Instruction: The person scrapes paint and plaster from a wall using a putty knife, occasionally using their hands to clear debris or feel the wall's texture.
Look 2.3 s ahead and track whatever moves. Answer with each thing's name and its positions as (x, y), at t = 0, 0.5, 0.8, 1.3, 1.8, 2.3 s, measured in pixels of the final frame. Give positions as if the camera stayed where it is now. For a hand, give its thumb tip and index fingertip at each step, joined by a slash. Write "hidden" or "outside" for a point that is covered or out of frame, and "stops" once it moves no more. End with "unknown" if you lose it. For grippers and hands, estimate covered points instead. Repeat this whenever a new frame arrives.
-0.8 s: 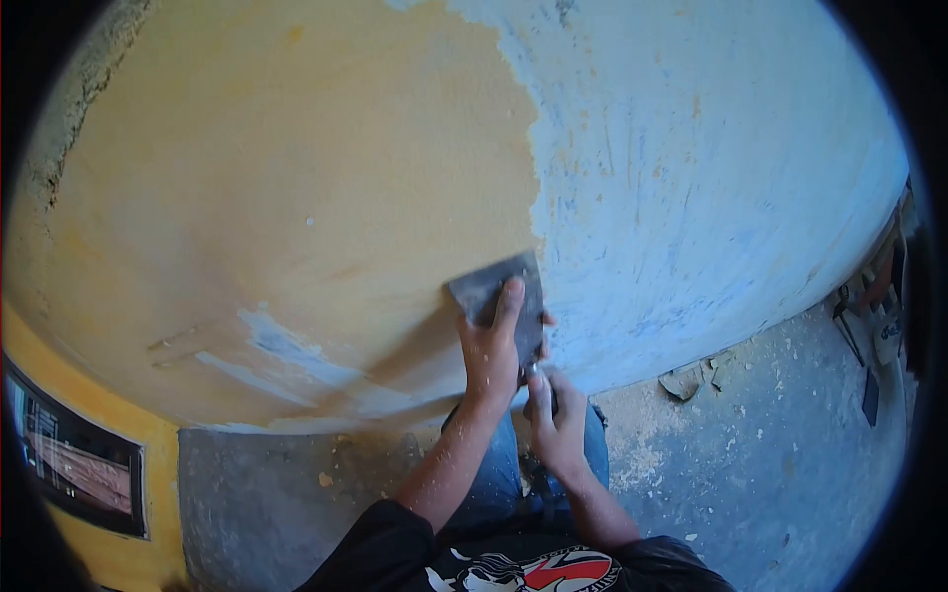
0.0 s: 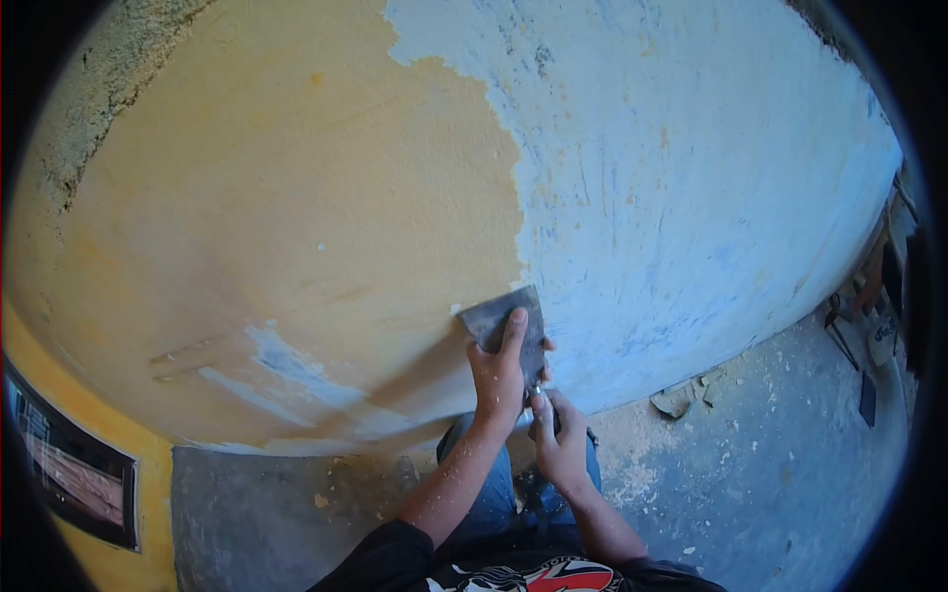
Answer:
wide metal putty knife: (517, 342) (515, 323) (508, 312) (504, 304) (506, 304) (504, 274)
left hand: (522, 299)/(533, 309) (525, 292)/(533, 301) (518, 284)/(527, 298) (512, 264)/(524, 277) (518, 256)/(528, 271) (512, 241)/(526, 258)
right hand: (537, 394)/(529, 403) (536, 387)/(529, 393) (532, 381)/(525, 385) (522, 379)/(514, 380) (531, 376)/(521, 372) (537, 362)/(528, 362)

